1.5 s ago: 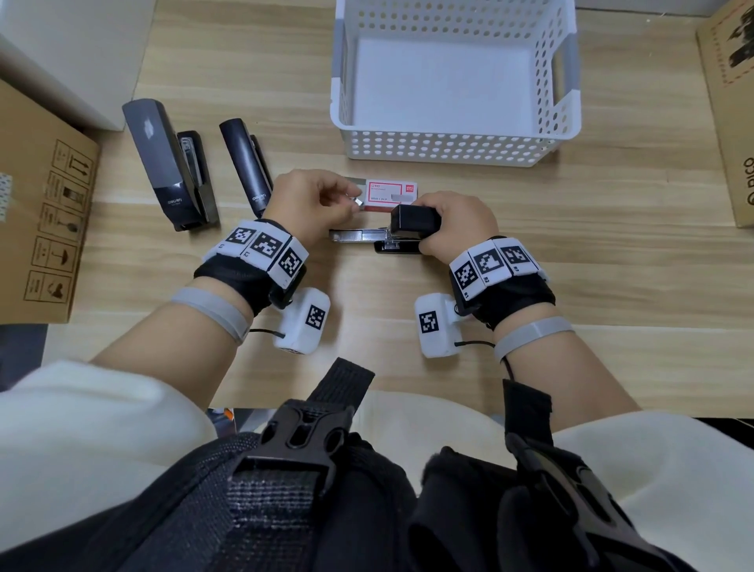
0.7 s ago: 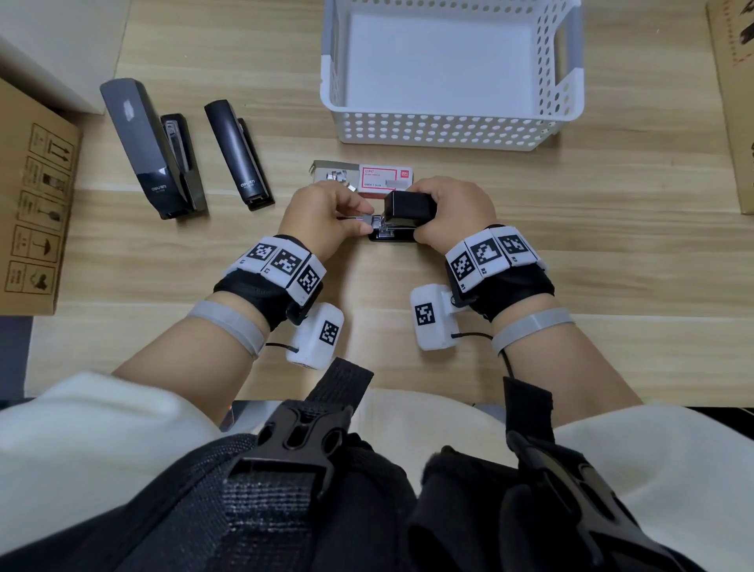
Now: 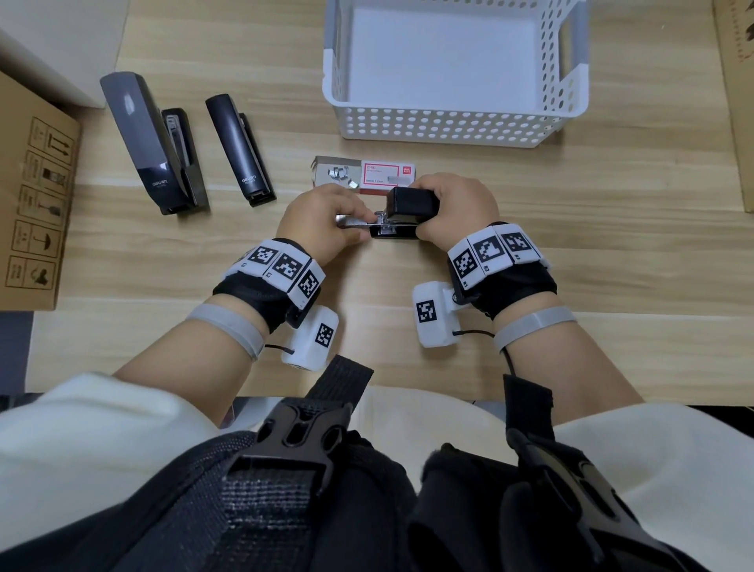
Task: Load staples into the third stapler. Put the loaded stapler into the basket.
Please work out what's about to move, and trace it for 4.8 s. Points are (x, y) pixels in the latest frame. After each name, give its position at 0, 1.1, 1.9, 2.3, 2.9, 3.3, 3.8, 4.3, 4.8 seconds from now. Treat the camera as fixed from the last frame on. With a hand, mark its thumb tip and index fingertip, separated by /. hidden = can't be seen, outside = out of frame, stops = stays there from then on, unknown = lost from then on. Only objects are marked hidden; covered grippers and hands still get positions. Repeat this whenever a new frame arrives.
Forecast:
large black stapler: (406, 212) (414, 212) (421, 206) (474, 100) (519, 45) stops
small slim black stapler: (240, 150) (240, 150) (240, 150) (240, 150) (240, 150) (240, 150) (240, 150) (257, 152) (310, 42)
left hand: (369, 234)/(374, 213) (361, 250)/(364, 224) (378, 237)/(388, 223) (325, 73)/(324, 42) (338, 74)/(328, 60) (336, 68)/(328, 58) (227, 103)/(186, 66) (222, 127)/(239, 125) (261, 10)/outside
right hand: (425, 229)/(403, 200) (426, 236)/(416, 203) (425, 231)/(415, 191) (459, 117)/(478, 80) (505, 43)/(520, 34) (499, 38)/(544, 10) (267, 105)/(259, 64) (257, 175)/(247, 141) (305, 61)/outside

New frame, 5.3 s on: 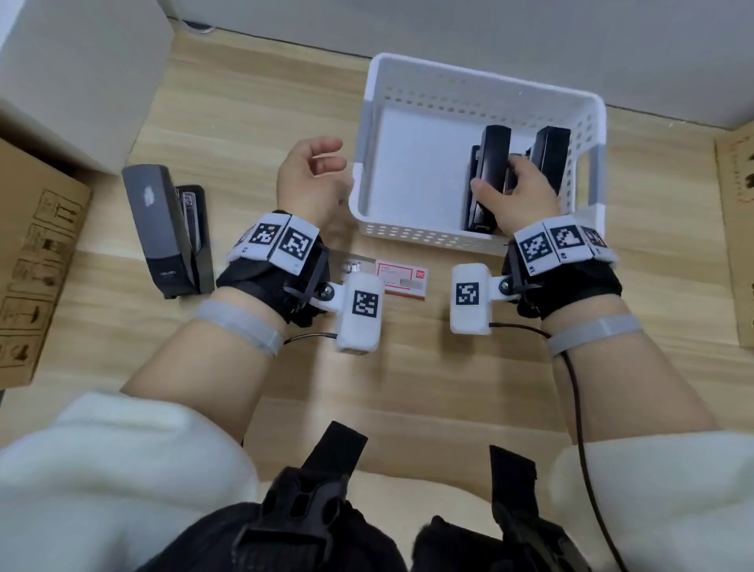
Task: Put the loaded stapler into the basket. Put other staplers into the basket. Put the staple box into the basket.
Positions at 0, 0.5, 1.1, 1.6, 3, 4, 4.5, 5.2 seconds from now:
large grey stapler: (166, 231) (166, 231) (166, 231) (164, 229) (455, 144) (459, 164) stops
left hand: (344, 184)/(342, 145) (360, 186)/(353, 163) (300, 188)/(294, 154) (133, 209)/(165, 224) (458, 141)/(469, 127) (458, 158)/(454, 140) (315, 233)/(322, 216) (334, 276)/(356, 267)
right hand: (474, 177)/(489, 159) (477, 192)/(502, 184) (427, 157)/(441, 115) (183, 250)/(210, 219) (467, 165)/(447, 132) (477, 185)/(489, 150) (413, 296)/(415, 256) (396, 296)/(392, 265)

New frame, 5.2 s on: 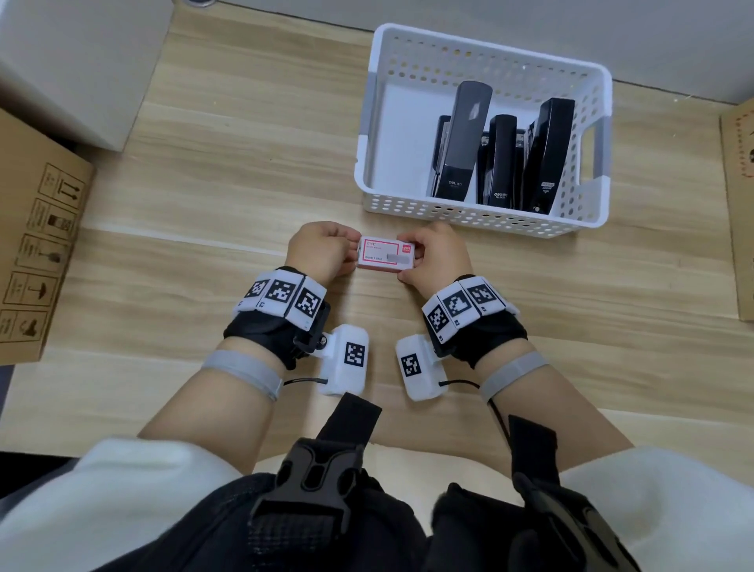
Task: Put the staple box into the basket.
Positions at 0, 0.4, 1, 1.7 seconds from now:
red and white staple box: (386, 254) (393, 235) (414, 136) (379, 168)
left hand: (338, 252)/(360, 242) (373, 226)/(369, 206) (376, 124)/(363, 81) (366, 168)/(355, 141)
right hand: (400, 271)/(396, 241) (397, 264)/(401, 225) (415, 160)/(418, 152) (397, 178)/(404, 177)

